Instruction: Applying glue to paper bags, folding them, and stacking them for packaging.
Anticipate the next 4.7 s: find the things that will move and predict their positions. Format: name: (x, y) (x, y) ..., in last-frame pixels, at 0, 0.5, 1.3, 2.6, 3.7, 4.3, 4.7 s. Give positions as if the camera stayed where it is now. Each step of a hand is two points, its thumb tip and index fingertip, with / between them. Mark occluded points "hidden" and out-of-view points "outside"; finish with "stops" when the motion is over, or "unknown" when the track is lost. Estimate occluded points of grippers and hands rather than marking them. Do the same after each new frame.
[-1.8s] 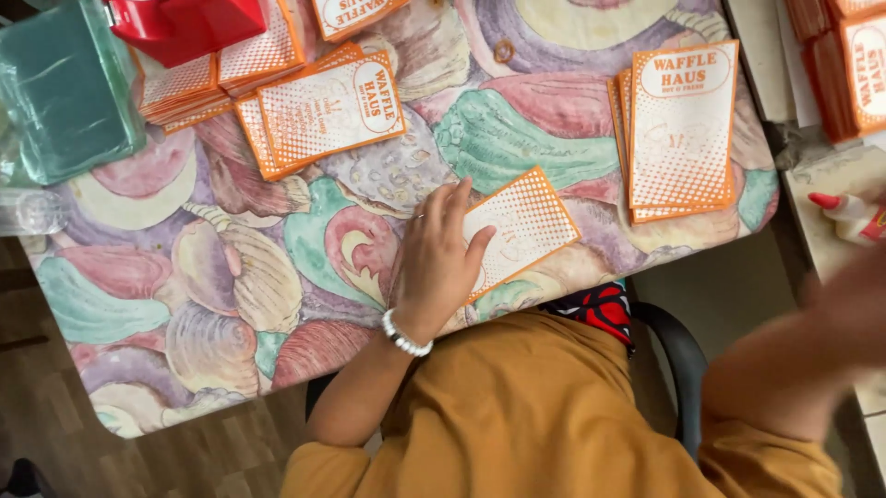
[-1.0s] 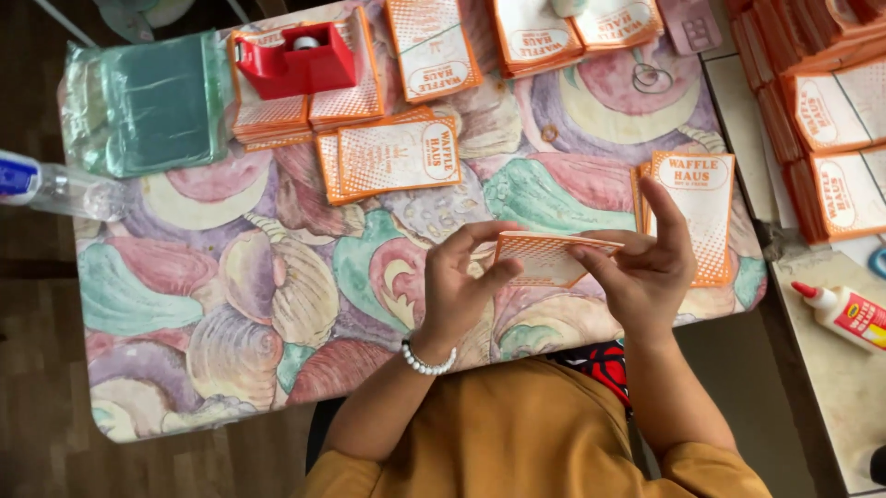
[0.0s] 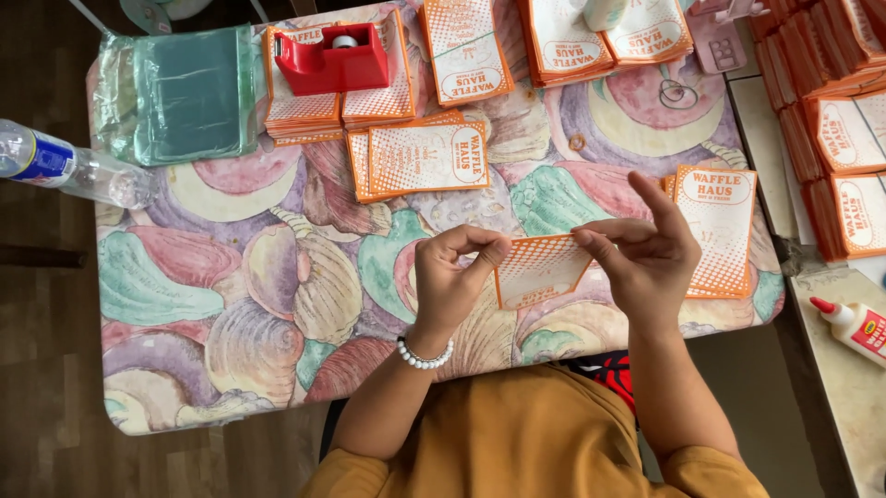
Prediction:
orange and white paper bag: (543, 270) (569, 249) (568, 256) (535, 238) (581, 280) (575, 274) (573, 283)
left hand: (515, 243)/(509, 241) (487, 239)/(482, 233) (494, 232)/(493, 227) (493, 273)/(492, 227) (575, 341)/(563, 297) (565, 331)/(558, 289) (585, 348)/(566, 289)
right hand: (580, 236)/(638, 171) (617, 272)/(651, 170) (644, 224)/(699, 185) (561, 223)/(560, 199) (612, 349)/(658, 300) (605, 322)/(635, 292) (583, 317)/(621, 263)

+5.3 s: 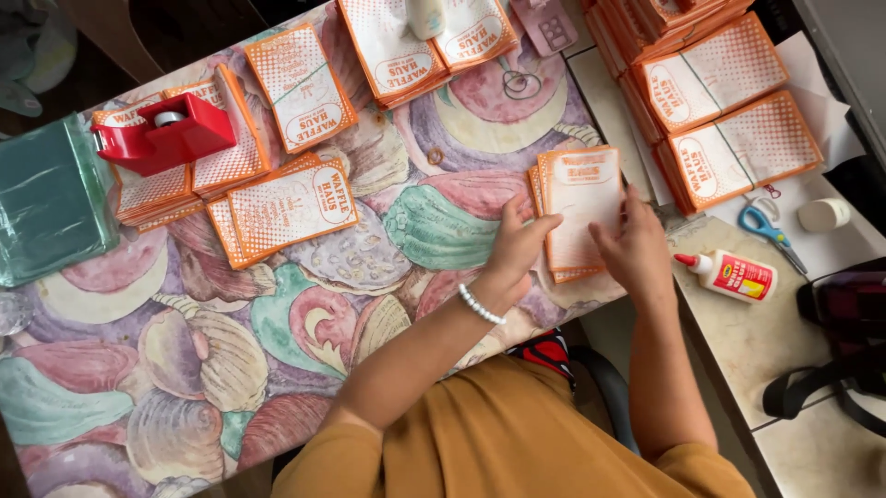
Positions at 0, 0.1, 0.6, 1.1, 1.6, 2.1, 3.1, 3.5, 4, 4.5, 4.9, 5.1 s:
small stack of orange and white paper bags: (570, 219) (574, 217) (592, 218) (602, 204) (574, 206) stops
small bottle with teal cap: (426, 17) (426, 17) (426, 17) (426, 17) (426, 17) outside (483, 138) stops
rubber-banded bundle of paper bags: hidden hidden hidden outside outside outside outside outside (440, 251) stops
thick stack of orange and white paper bags: (471, 25) (471, 25) (471, 25) (471, 25) (471, 25) (471, 25) (471, 25) (471, 25) (471, 25) (461, 2) stops
left hand: (563, 218)/(519, 197) (576, 221)/(526, 195) (566, 225)/(551, 175) (571, 226)/(560, 198) (443, 226)/(441, 210) (441, 225)/(443, 211) (440, 228)/(442, 209) (437, 227)/(439, 210) (349, 186)/(348, 183) (422, 45)/(418, 12) (428, 61)/(419, 28) (429, 61)/(419, 29)
right hand: (592, 228)/(633, 187) (585, 235)/(625, 191) (584, 226)/(613, 189) (593, 225)/(598, 194) (551, 143)/(616, 73) (411, 0)/outside outside outside (470, 253)/(459, 204) outside outside outside

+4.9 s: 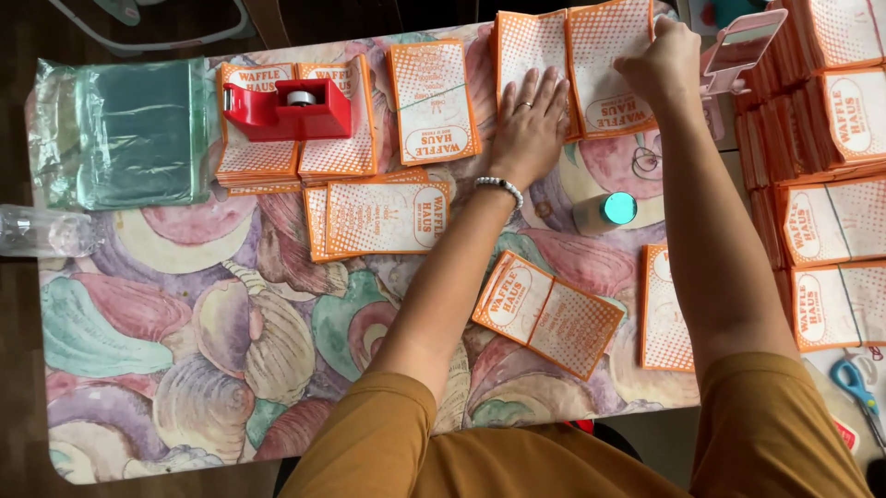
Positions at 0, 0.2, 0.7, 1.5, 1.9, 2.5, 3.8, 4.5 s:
rubber-banded bundle of paper bags: (548, 315) (548, 315) (548, 315) (548, 315) (548, 315) (575, 303) stops
thick stack of orange and white paper bags: (612, 69) (615, 67) (649, 55) (727, 94) (517, 232) (370, 340) (408, 345) (385, 410)
left hand: (569, 115)/(568, 79) (569, 116)/(568, 80) (570, 117)/(568, 80) (567, 108)/(585, 62) (481, 274)/(471, 265) (354, 350)/(344, 348) (385, 364)/(379, 357) (331, 429)/(337, 347)
right hand: (627, 58)/(644, 46) (626, 59)/(643, 42) (666, 26)/(684, 11) (766, 90)/(802, 38) (537, 257)/(564, 224) (529, 343)/(558, 254) (433, 351)/(431, 340) (403, 390)/(403, 363)

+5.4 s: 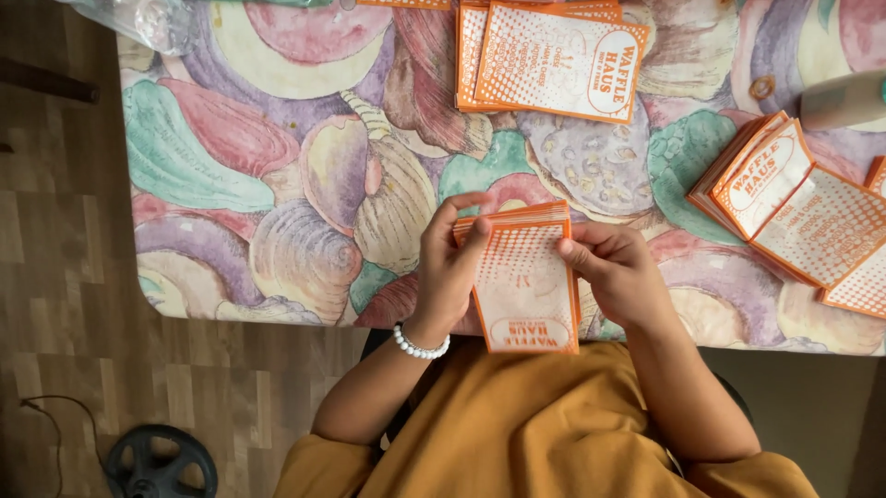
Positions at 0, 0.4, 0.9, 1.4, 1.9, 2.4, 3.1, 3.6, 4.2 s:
thick stack of orange and white paper bags: (523, 281) (516, 295) (490, 284) (491, 290) (497, 302) (498, 310) (497, 320) (405, 383) (492, 306)
left hand: (494, 223)/(492, 207) (506, 271)/(501, 254) (473, 271)/(467, 261) (480, 273)/(468, 258) (484, 287)/(473, 272) (492, 289)/(480, 268) (495, 306)/(484, 278) (321, 330)/(367, 353) (480, 295)/(465, 266)
right hand: (542, 238)/(533, 230) (553, 249)/(558, 250) (577, 246)/(614, 201) (584, 254)/(590, 252) (556, 293)/(572, 263) (560, 294)/(579, 239) (553, 319)/(561, 285) (595, 253)/(639, 220) (589, 331)/(600, 269)

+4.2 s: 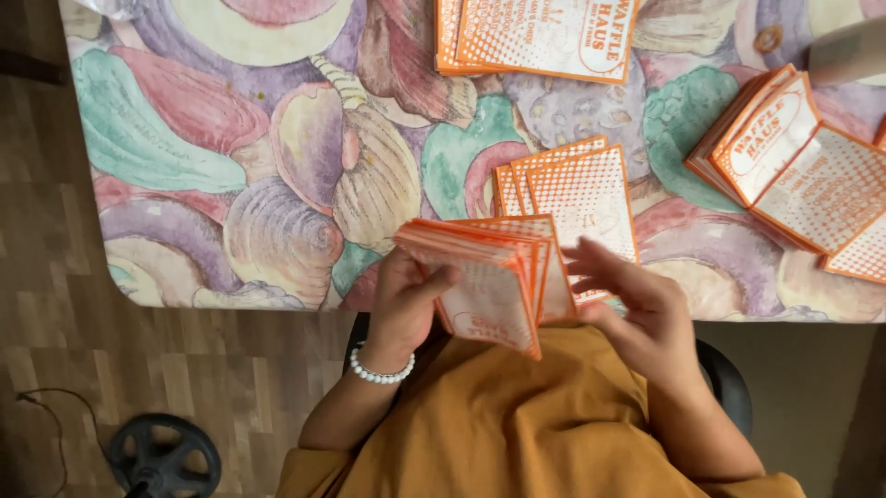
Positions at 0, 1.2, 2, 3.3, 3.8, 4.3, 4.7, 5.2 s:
thick stack of orange and white paper bags: (479, 284) (509, 268) (503, 275) (500, 278) (507, 271) (498, 272) (490, 274) (485, 273)
left hand: (466, 273)/(450, 243) (498, 246)/(486, 236) (482, 260)/(475, 248) (484, 249)/(476, 240) (495, 249)/(484, 239) (480, 255)/(471, 244) (474, 253)/(465, 243) (475, 250)/(465, 236)
right hand: (580, 307)/(591, 241) (575, 256)/(599, 203) (596, 246)/(640, 183) (605, 239)/(644, 198) (574, 261)/(606, 206) (573, 274)/(600, 211) (600, 226)/(664, 167) (606, 241)/(648, 185)

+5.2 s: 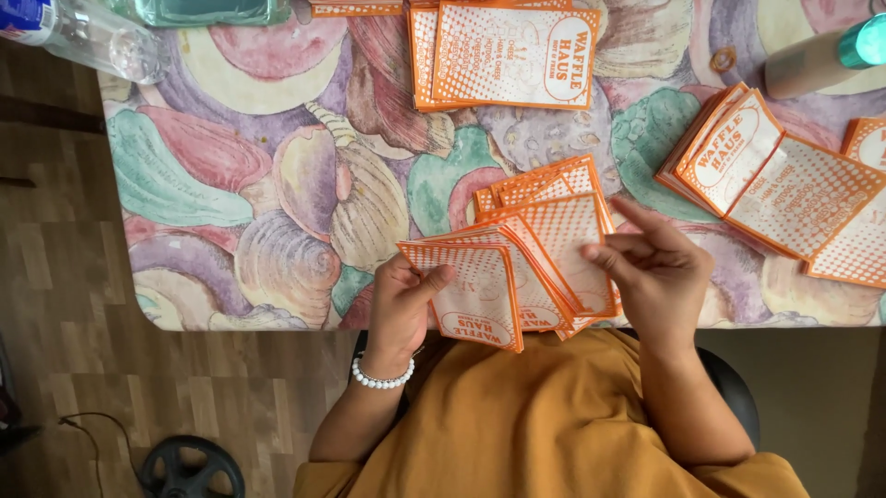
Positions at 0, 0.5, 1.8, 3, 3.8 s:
left hand: (457, 266)/(449, 254) (457, 264)/(449, 252) (454, 266)/(444, 254) (458, 268)/(449, 255) (445, 258)/(431, 248)
right hand: (581, 253)/(617, 199) (580, 244)/(612, 193) (580, 237)/(623, 187) (554, 257)/(580, 206) (587, 224)/(639, 171)

